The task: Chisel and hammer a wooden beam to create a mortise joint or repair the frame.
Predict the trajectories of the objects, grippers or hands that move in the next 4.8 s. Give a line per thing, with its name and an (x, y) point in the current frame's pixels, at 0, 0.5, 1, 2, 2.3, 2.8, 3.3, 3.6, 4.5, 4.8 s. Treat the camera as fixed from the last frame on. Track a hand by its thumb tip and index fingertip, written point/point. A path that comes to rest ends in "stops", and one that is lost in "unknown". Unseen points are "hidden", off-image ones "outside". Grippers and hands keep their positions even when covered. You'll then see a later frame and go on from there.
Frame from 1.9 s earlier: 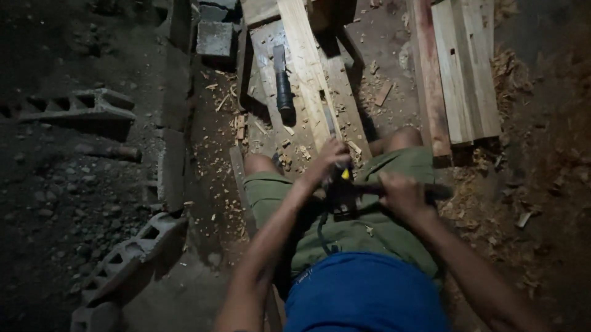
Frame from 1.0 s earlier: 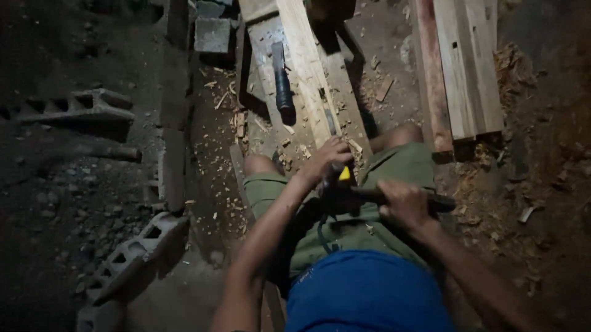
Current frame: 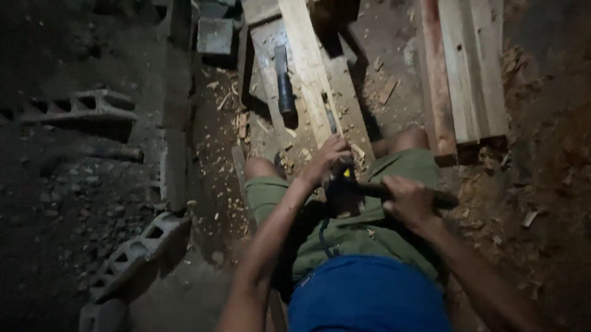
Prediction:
yellow-handled chisel: (337, 143) (335, 146) (299, 91) (338, 157) (339, 155) (335, 155) (334, 150) (332, 144) stops
claw hammer: (375, 191) (373, 211) (390, 191) (398, 215) (393, 229) (382, 219) (380, 217) (371, 195) (375, 194) (373, 184)
left hand: (345, 165)/(347, 161) (348, 166)/(347, 159) (315, 104)/(312, 97) (353, 186)/(355, 176) (352, 183)/(353, 172) (349, 180)/(351, 174) (348, 177)/(353, 169) (346, 174)/(350, 167) (343, 169)/(351, 159) (343, 163)/(352, 155)
right hand: (386, 199)/(390, 186) (381, 214)/(388, 192) (400, 204)/(402, 191) (409, 229)/(415, 210) (412, 233)/(409, 215) (395, 223)/(395, 198) (385, 212)/(390, 196) (384, 204)/(385, 185) (388, 203)/(386, 181) (384, 190)/(388, 183)

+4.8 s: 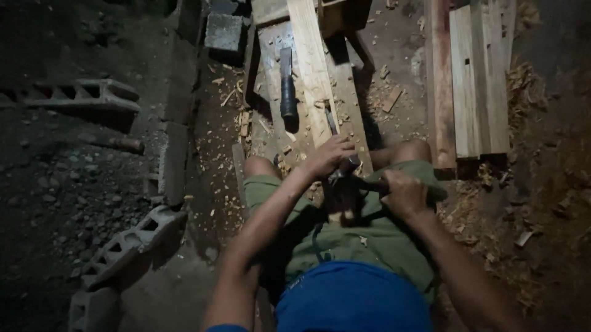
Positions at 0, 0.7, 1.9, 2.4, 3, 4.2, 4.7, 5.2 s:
yellow-handled chisel: (337, 140) (358, 138) (337, 160) (338, 153) (338, 154) (338, 157) (336, 151) (337, 151)
claw hammer: (375, 185) (399, 200) (372, 239) (375, 202) (373, 209) (370, 231) (371, 203) (368, 201)
left hand: (346, 162)/(355, 155) (364, 162)/(379, 157) (344, 193)/(355, 177) (347, 184)/(356, 176) (344, 180)/(352, 174) (346, 192)/(353, 175) (347, 183)/(353, 175) (349, 177)/(354, 171)
right hand: (386, 191)/(390, 186) (407, 220)/(413, 211) (387, 233)/(391, 222) (390, 210)/(391, 201) (379, 220)/(381, 197) (382, 227)/(381, 207) (382, 212)/(386, 196) (379, 212)/(382, 194)

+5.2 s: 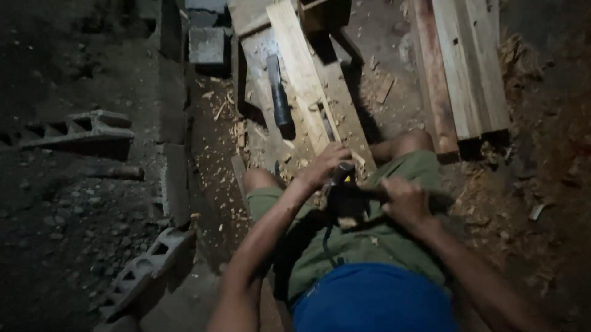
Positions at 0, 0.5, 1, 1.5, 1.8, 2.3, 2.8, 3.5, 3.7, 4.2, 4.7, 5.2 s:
yellow-handled chisel: (334, 148) (327, 137) (331, 148) (275, 94) (304, 122) (287, 119) (277, 85) (309, 112) (312, 115) (311, 123) (321, 146) (296, 72)
claw hammer: (371, 193) (369, 179) (400, 207) (395, 191) (396, 190) (397, 190) (397, 189) (400, 191) (402, 182) (361, 137) (381, 165) (408, 189)
left hand: (349, 172)/(353, 165) (333, 136)/(337, 134) (338, 168)/(351, 163) (286, 97)/(274, 82) (313, 129)/(308, 111) (311, 126)/(291, 115) (286, 62)/(285, 72) (324, 91)/(316, 99) (326, 93)/(320, 100) (322, 110)/(317, 104) (333, 140)/(329, 139) (304, 46)/(302, 57)
right hand: (384, 202)/(385, 185) (382, 188)/(388, 175) (408, 225)/(413, 202) (399, 209)/(405, 192) (398, 207)/(403, 190) (398, 211)/(403, 195) (398, 211)/(405, 194) (402, 210)/(408, 194) (402, 202)/(404, 177) (372, 165)/(364, 119) (387, 189)/(384, 155) (409, 209)/(415, 176)

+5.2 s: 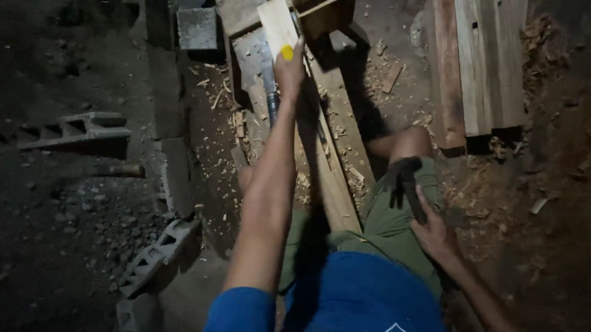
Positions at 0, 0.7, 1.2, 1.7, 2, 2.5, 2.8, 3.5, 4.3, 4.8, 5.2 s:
yellow-handled chisel: (293, 69) (291, 126) (285, 82) (308, 85) (292, 111) (282, 120) (297, 109) (309, 96) (310, 95) (313, 100) (309, 100)
claw hammer: (414, 200) (415, 195) (419, 197) (415, 203) (419, 204) (407, 205) (422, 205) (410, 64) (371, 63) (376, 58) (385, 61)
left hand: (302, 39)/(300, 50) (299, 125)/(302, 120) (293, 61)/(280, 58) (307, 65)/(310, 65) (273, 80)/(297, 88) (259, 80)/(274, 87) (286, 65)/(293, 77) (324, 73)/(315, 80) (311, 78)/(315, 91) (322, 84)/(319, 86) (323, 85)/(317, 91)
right hand: (413, 221)/(422, 186) (415, 215)/(422, 179) (418, 216)/(426, 182) (416, 223)/(421, 187) (417, 221)/(421, 185) (407, 223)/(411, 184) (407, 217)/(414, 172) (373, 62)/(370, 36) (362, 81)/(334, 47) (364, 72)/(349, 45) (379, 82)/(349, 55)

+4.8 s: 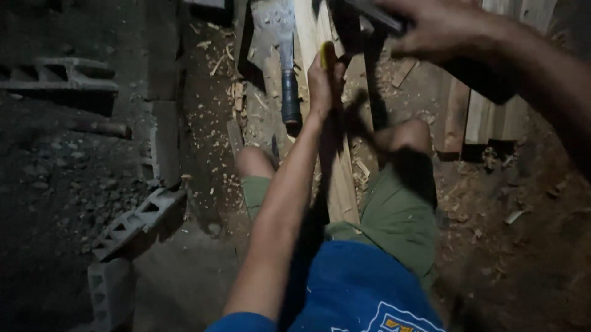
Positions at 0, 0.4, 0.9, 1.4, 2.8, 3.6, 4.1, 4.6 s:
yellow-handled chisel: (328, 74) (323, 73) (323, 70) (326, 81) (310, 86) (325, 66) stops
claw hammer: (411, 35) (416, 39) (402, 29) (413, 29) (426, 205) (467, 39) (452, 34) (436, 29)
left hand: (341, 56)/(337, 58) (342, 58)/(333, 64) (343, 63)/(329, 61) (343, 69)/(333, 71) (305, 45)/(313, 54) (341, 43)/(336, 46) (330, 42)/(335, 55) (327, 40)/(336, 48)
right hand: (394, 50)/(382, 14) (405, 62)/(377, 26) (390, 54)/(358, 10) (383, 43)/outside (423, 219)/(427, 178) (433, 40)/outside unknown

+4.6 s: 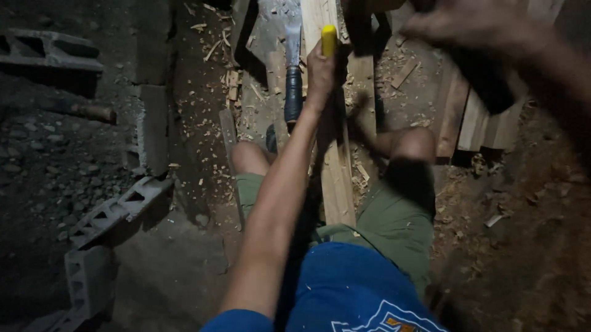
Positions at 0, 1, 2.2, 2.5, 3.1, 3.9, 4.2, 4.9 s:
yellow-handled chisel: (330, 63) (332, 65) (332, 71) (333, 66) (332, 76) (332, 84) (329, 80) (330, 79)
claw hammer: (452, 41) (396, 58) (397, 57) (447, 24) (397, 67) (395, 83) (433, 48) (455, 26)
left hand: (336, 38)/(344, 48) (348, 48)/(344, 55) (343, 54)/(343, 56) (346, 49)/(344, 57) (348, 63)/(345, 64) (342, 67)/(341, 70) (342, 60)/(338, 69) (347, 63)/(344, 73)
right hand: (397, 47)/outside (406, 62)/(378, 24) (408, 72)/(378, 21) (404, 12)/(410, 11) (409, 71)/(391, 22) (397, 102)/(369, 49) (410, 58)/outside (414, 55)/(391, 30)

